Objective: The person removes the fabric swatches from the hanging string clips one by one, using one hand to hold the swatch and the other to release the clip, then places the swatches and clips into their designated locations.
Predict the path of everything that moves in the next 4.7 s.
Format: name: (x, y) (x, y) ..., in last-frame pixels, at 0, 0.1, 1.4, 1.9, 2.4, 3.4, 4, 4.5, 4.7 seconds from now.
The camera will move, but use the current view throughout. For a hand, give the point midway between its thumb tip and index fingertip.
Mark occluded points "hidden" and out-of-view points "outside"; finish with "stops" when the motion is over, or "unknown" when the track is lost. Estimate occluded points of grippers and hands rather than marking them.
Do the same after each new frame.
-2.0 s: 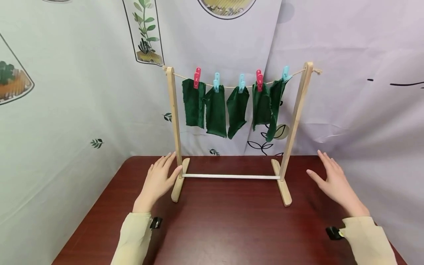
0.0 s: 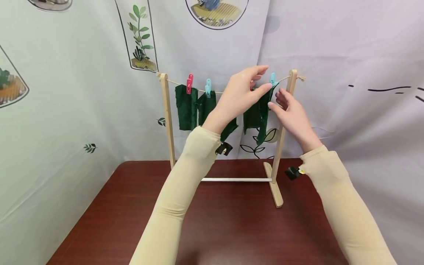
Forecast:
dark green fabric swatch: (264, 116) (264, 116) (267, 121) (266, 119) (266, 122) (267, 117) (286, 116) (315, 127) (318, 134)
light blue clothespin: (273, 79) (273, 79) (272, 80) (271, 82) (272, 86) (263, 70) (196, 67) (152, 90) (143, 103)
left hand: (268, 75) (270, 75) (274, 72) (271, 73) (272, 76) (262, 60) (191, 56) (146, 81) (137, 93)
right hand: (273, 93) (273, 92) (271, 90) (271, 92) (273, 92) (275, 92) (297, 87) (326, 96) (330, 104)

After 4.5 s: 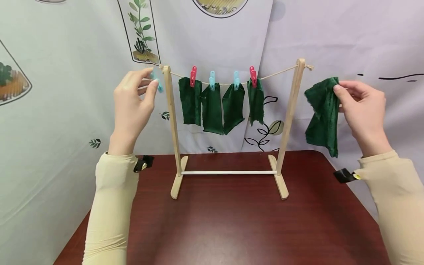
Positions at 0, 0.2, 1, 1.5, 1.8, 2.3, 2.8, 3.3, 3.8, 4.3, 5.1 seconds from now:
dark green fabric swatch: (323, 116) (326, 123) (324, 154) (321, 166) (316, 170) (305, 176) (300, 180) (296, 180) (293, 180) (291, 181) (290, 184)
light blue clothespin: (157, 82) (148, 96) (138, 138) (143, 156) (146, 161) (152, 171) (158, 175) (160, 179) (163, 181) (167, 180) (171, 178)
left hand: (150, 73) (141, 86) (132, 131) (137, 150) (141, 155) (148, 164) (153, 169) (156, 173) (160, 175) (165, 174) (169, 175)
right hand: (335, 84) (339, 93) (334, 130) (330, 145) (324, 150) (313, 156) (303, 161) (294, 163) (290, 165) (288, 169) (285, 170)

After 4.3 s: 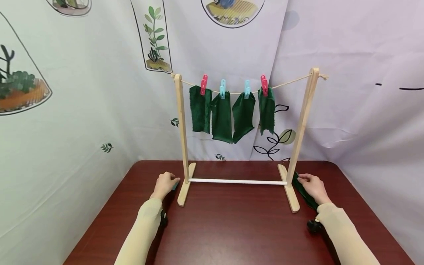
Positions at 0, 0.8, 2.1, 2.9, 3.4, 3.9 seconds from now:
dark green fabric swatch: (303, 192) (301, 195) (304, 199) (307, 202) stops
left hand: (173, 180) (176, 180) (174, 181) (169, 172) (164, 148) (176, 133)
right hand: (299, 179) (296, 180) (296, 182) (305, 178) (309, 156) (305, 142)

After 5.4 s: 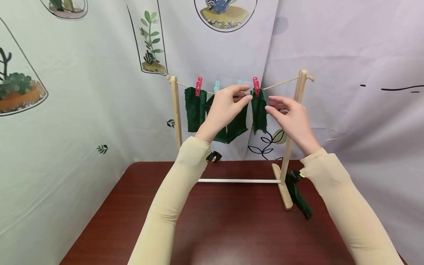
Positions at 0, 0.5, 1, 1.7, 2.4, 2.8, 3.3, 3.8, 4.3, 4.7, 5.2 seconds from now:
dark green fabric swatch: (259, 112) (259, 112) (261, 114) (263, 114) (263, 114) (262, 111) (266, 118) (278, 120) (310, 121) (338, 136) (340, 164)
red clothespin: (256, 86) (256, 86) (256, 87) (257, 89) (259, 92) (257, 86) (258, 85) (243, 88) (206, 92) (169, 105) (153, 135)
left hand: (249, 91) (253, 81) (256, 78) (258, 80) (258, 82) (257, 76) (257, 75) (242, 79) (202, 84) (164, 99) (148, 131)
right hand: (266, 101) (263, 92) (266, 93) (266, 94) (268, 93) (270, 91) (269, 92) (283, 94) (322, 98) (350, 116) (345, 144)

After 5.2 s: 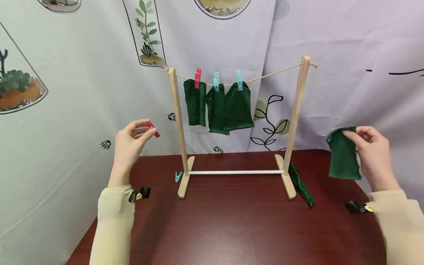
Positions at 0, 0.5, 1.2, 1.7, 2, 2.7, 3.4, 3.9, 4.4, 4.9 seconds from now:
dark green fabric swatch: (343, 153) (335, 171) (324, 179) (318, 177) (314, 177) (310, 174) (313, 179) (312, 180) (313, 179) (305, 173)
red clothespin: (154, 130) (152, 153) (160, 176) (162, 181) (163, 182) (162, 182) (164, 181) stops
left hand: (148, 126) (149, 152) (156, 173) (158, 177) (160, 177) (162, 178) (162, 177) (160, 181) stops
right hand: (349, 133) (341, 157) (326, 164) (317, 162) (312, 162) (311, 162) (311, 169) (323, 184) (325, 183) (311, 188)

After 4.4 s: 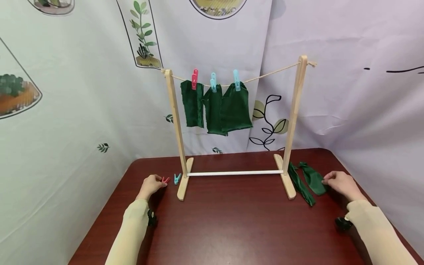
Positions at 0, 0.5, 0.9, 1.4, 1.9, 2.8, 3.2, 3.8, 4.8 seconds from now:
dark green fabric swatch: (313, 179) (305, 173) (305, 173) (305, 172) (305, 172) (309, 179) (309, 179) (309, 179) hidden
left hand: (158, 184) (158, 185) (159, 185) (162, 183) (164, 182) (160, 152) (165, 123) (196, 95) (235, 72)
right hand: (325, 183) (311, 188) (311, 189) (311, 188) (311, 188) (311, 153) (298, 130) (277, 114) (250, 93)

